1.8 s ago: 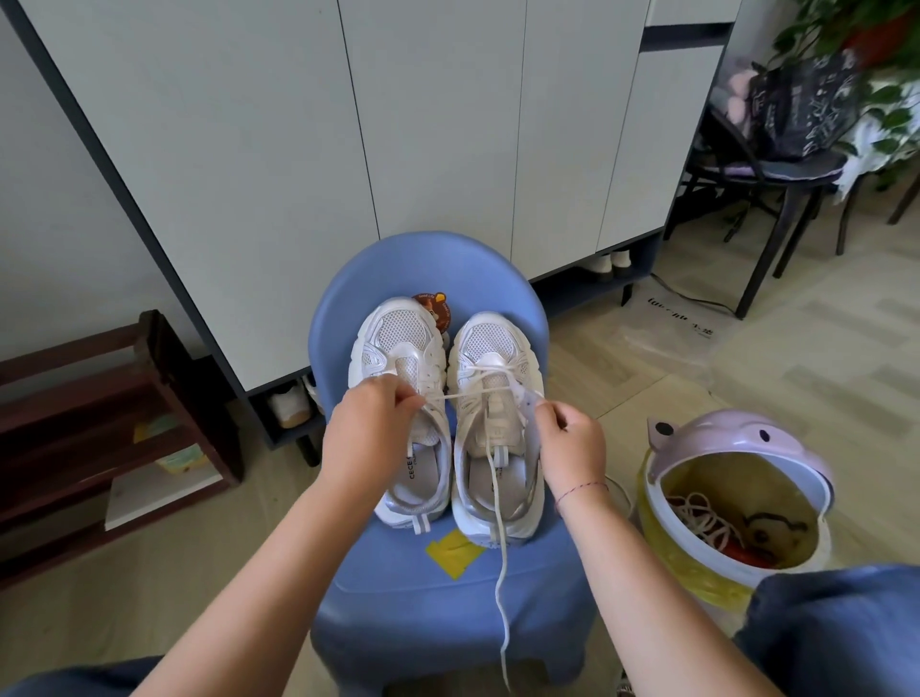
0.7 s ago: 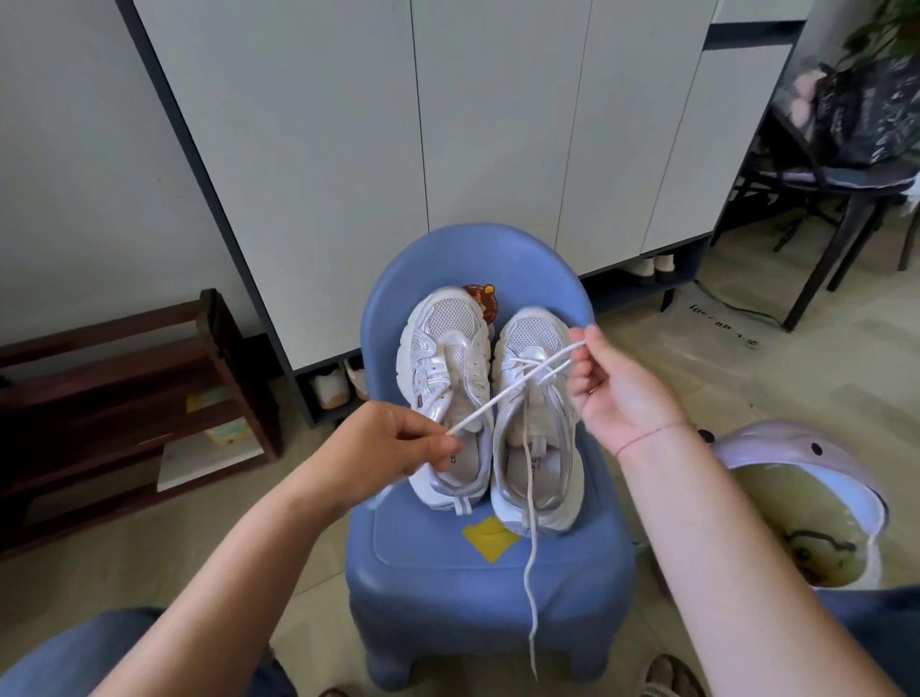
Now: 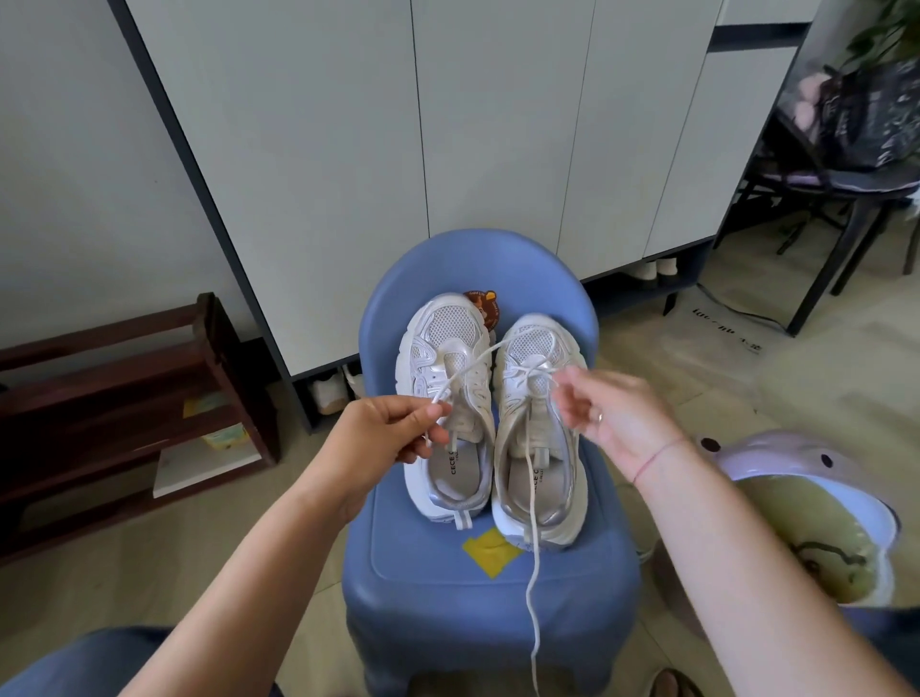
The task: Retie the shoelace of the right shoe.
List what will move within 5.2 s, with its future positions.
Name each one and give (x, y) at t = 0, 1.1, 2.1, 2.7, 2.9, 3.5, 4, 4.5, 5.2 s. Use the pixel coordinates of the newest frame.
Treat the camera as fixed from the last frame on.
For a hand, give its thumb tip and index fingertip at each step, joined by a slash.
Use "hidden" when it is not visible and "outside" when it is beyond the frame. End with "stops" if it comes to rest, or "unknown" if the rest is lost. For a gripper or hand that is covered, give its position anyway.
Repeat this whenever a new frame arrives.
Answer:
left hand: (438, 405)/(449, 412) (329, 328)/(344, 322) (472, 366)/(473, 384) (483, 367)/(483, 374) (486, 375)/(489, 380) (495, 373)/(502, 377) (510, 377)/(519, 375) (502, 384)/(522, 390) (518, 390)/(518, 377)
right hand: (562, 374)/(553, 380) (560, 304)/(549, 318) (626, 401)/(638, 395) (501, 406)/(502, 433) (509, 417)/(500, 418) (520, 422)/(520, 396) (525, 425)/(528, 399) (516, 417)/(512, 396) (539, 415)/(517, 402)

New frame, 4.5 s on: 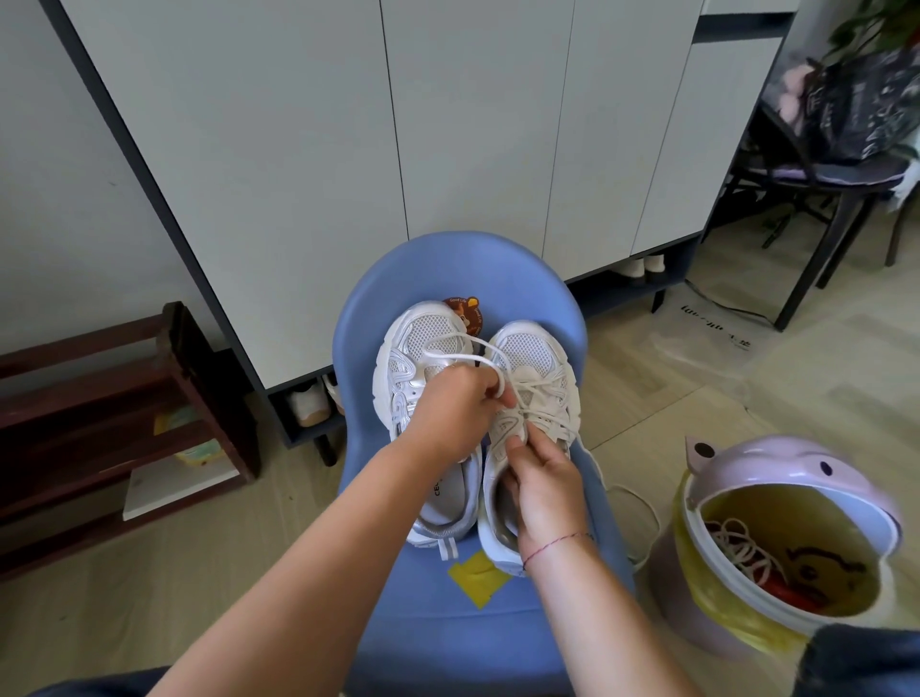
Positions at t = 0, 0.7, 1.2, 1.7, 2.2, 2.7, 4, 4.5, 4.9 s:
white shoelace: (515, 382) (514, 387) (515, 387) (515, 395) (530, 404) (505, 385) (522, 404) (539, 405) (534, 407)
left hand: (486, 398)/(508, 405) (503, 405)/(503, 391) (509, 401)/(501, 394) (507, 418)/(493, 403) (503, 407)/(500, 403) (492, 404)/(491, 395) (496, 405)/(491, 396) (533, 410)/(535, 402) (557, 432)/(561, 429)
right hand: (501, 435)/(497, 411) (526, 431)/(503, 418) (503, 417)/(495, 414) (565, 426)/(561, 426) (628, 424)/(630, 411) (506, 409)/(506, 419) (529, 427)/(532, 435) (560, 422)/(559, 410) (558, 423)/(560, 425)

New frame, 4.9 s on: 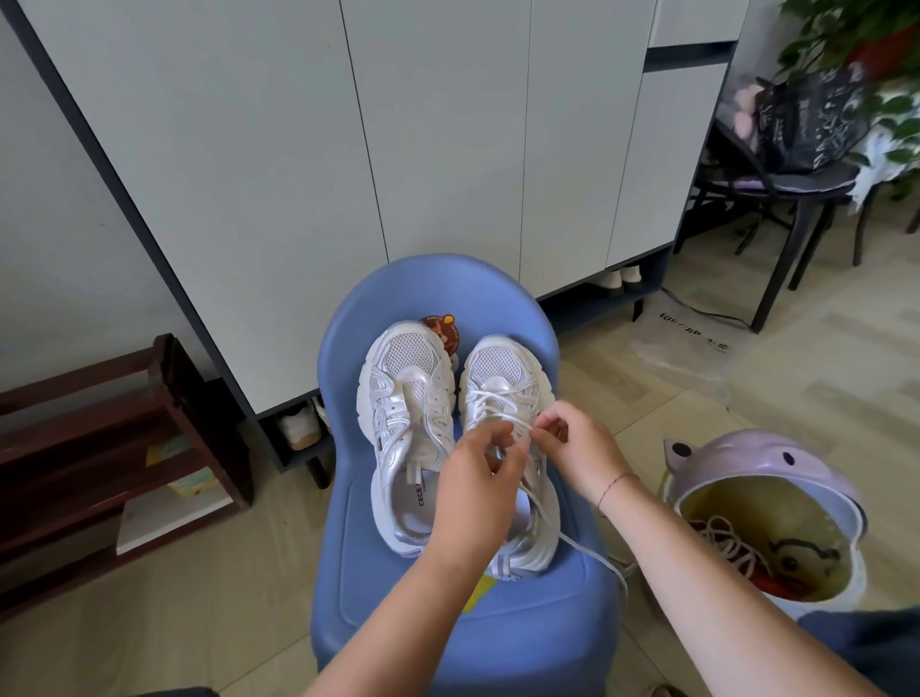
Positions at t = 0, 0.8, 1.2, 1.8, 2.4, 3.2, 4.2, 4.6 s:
white shoelace: (506, 414) (546, 435) (500, 432) (503, 419) (508, 417) (510, 405) stops
left hand: (526, 435)/(528, 432) (505, 473)/(524, 497) (515, 475)/(519, 515) (541, 465)/(542, 476) (531, 437)/(540, 446) (533, 429)/(527, 422) (524, 433)/(521, 416) (508, 435)/(522, 415)
right hand: (533, 429)/(533, 430) (625, 420)/(622, 399) (500, 475)/(497, 488) (533, 451)/(513, 433) (526, 418)/(519, 432) (529, 404)/(522, 403) (534, 411)/(529, 422) (530, 411)/(524, 416)

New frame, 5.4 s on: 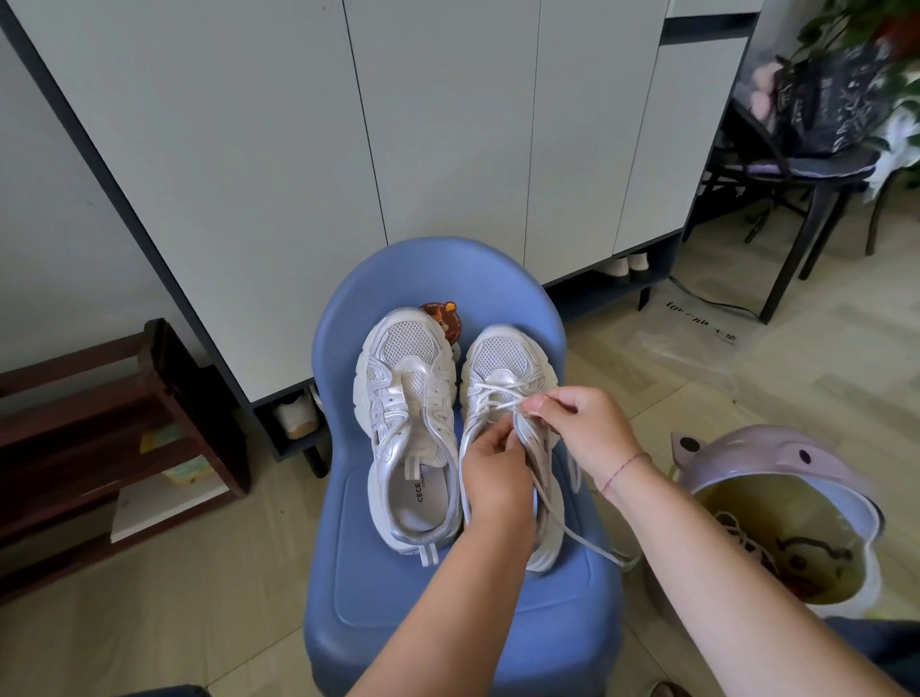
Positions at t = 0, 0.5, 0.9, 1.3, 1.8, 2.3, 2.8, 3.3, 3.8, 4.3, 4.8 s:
white shoelace: (512, 400) (515, 405) (520, 409) (490, 419) (516, 409) (525, 405) (495, 411) (501, 408) (497, 411) (500, 419) (515, 411)
left hand: (524, 428)/(535, 411) (519, 438)/(524, 422) (519, 448)/(529, 452) (331, 441)/(344, 435) (529, 438)/(521, 408) (524, 411)/(523, 411) (325, 392)/(347, 397) (454, 425)/(433, 396) (501, 453)/(494, 459) (508, 460)/(527, 476) (540, 424)/(540, 458)
right hand: (529, 398)/(517, 403) (507, 439)/(520, 405) (543, 423)/(533, 405) (530, 425)/(535, 410) (535, 425)/(541, 421) (544, 428)/(547, 427) (547, 426)/(551, 435) (549, 426)/(553, 442) (521, 455)/(542, 468) (551, 418)/(539, 437) (649, 366)/(622, 368)

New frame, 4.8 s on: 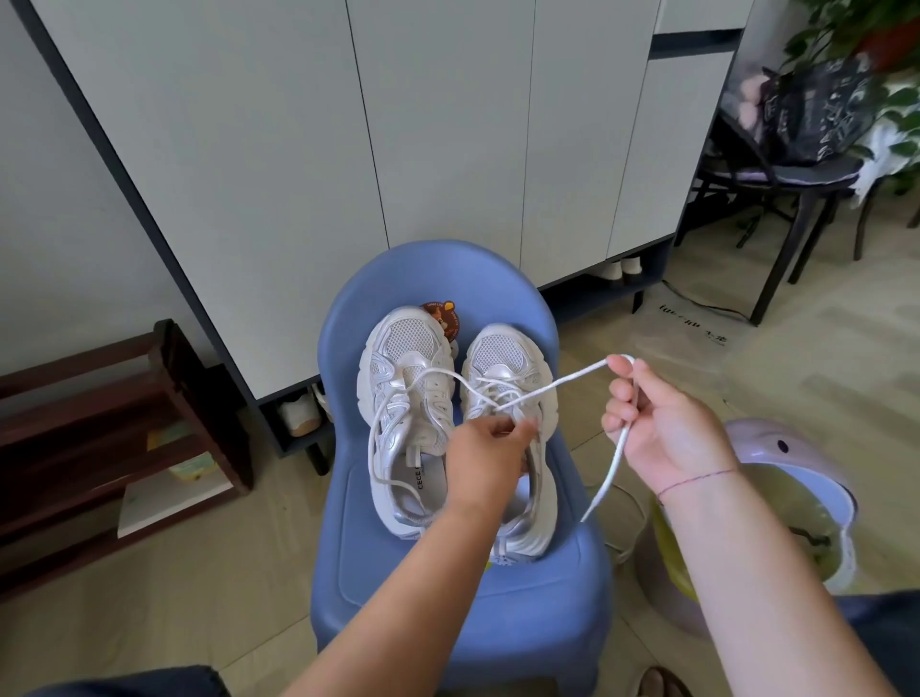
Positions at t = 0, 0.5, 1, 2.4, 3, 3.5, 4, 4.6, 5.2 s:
white shoelace: (509, 400) (515, 398) (509, 401) (505, 397) (508, 398) (502, 399) (505, 403) (485, 404) (481, 397)
left hand: (532, 413)/(533, 445) (573, 472)/(577, 461) (540, 444)/(540, 451) (506, 424)/(528, 420) (509, 438)/(513, 429) (434, 440)/(450, 440) (509, 453)/(500, 433) (381, 388)/(388, 392) (391, 432)/(369, 424)
right hand: (632, 357)/(607, 359) (624, 365)/(621, 367) (536, 445)/(539, 456) (545, 394)/(531, 413) (510, 437)/(536, 439) (526, 433)/(532, 435) (526, 432)/(532, 434) (529, 430)/(531, 434) (531, 444)/(531, 435)

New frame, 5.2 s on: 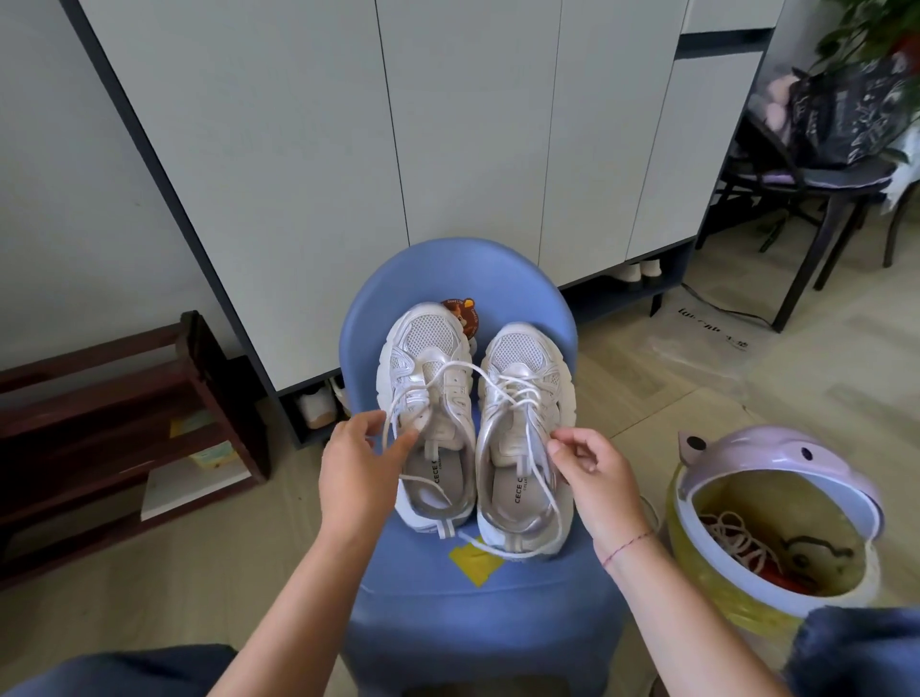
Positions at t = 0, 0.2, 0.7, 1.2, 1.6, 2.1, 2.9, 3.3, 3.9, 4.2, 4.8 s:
white shoelace: (500, 394) (496, 392) (483, 391) (481, 392) (482, 389) (484, 390) (492, 385) (499, 383) (500, 387) (505, 388) (525, 418)
left hand: (411, 425)/(388, 417) (398, 432)/(397, 457) (397, 388)/(415, 395) (442, 405)/(455, 411) (431, 400)/(445, 402) (466, 422)/(471, 431) (482, 402)/(486, 393) (494, 404)/(499, 394) (503, 400)/(503, 414) (522, 416)/(514, 416) (507, 407)/(504, 419)
right hand: (549, 442)/(549, 433) (558, 441)/(549, 432) (481, 452)/(460, 469) (502, 429)/(482, 443) (499, 464)/(494, 462) (495, 429)/(485, 434) (521, 420)/(516, 404) (519, 420)/(515, 403) (512, 418)/(501, 414) (512, 419)/(497, 419) (667, 485)/(653, 492)

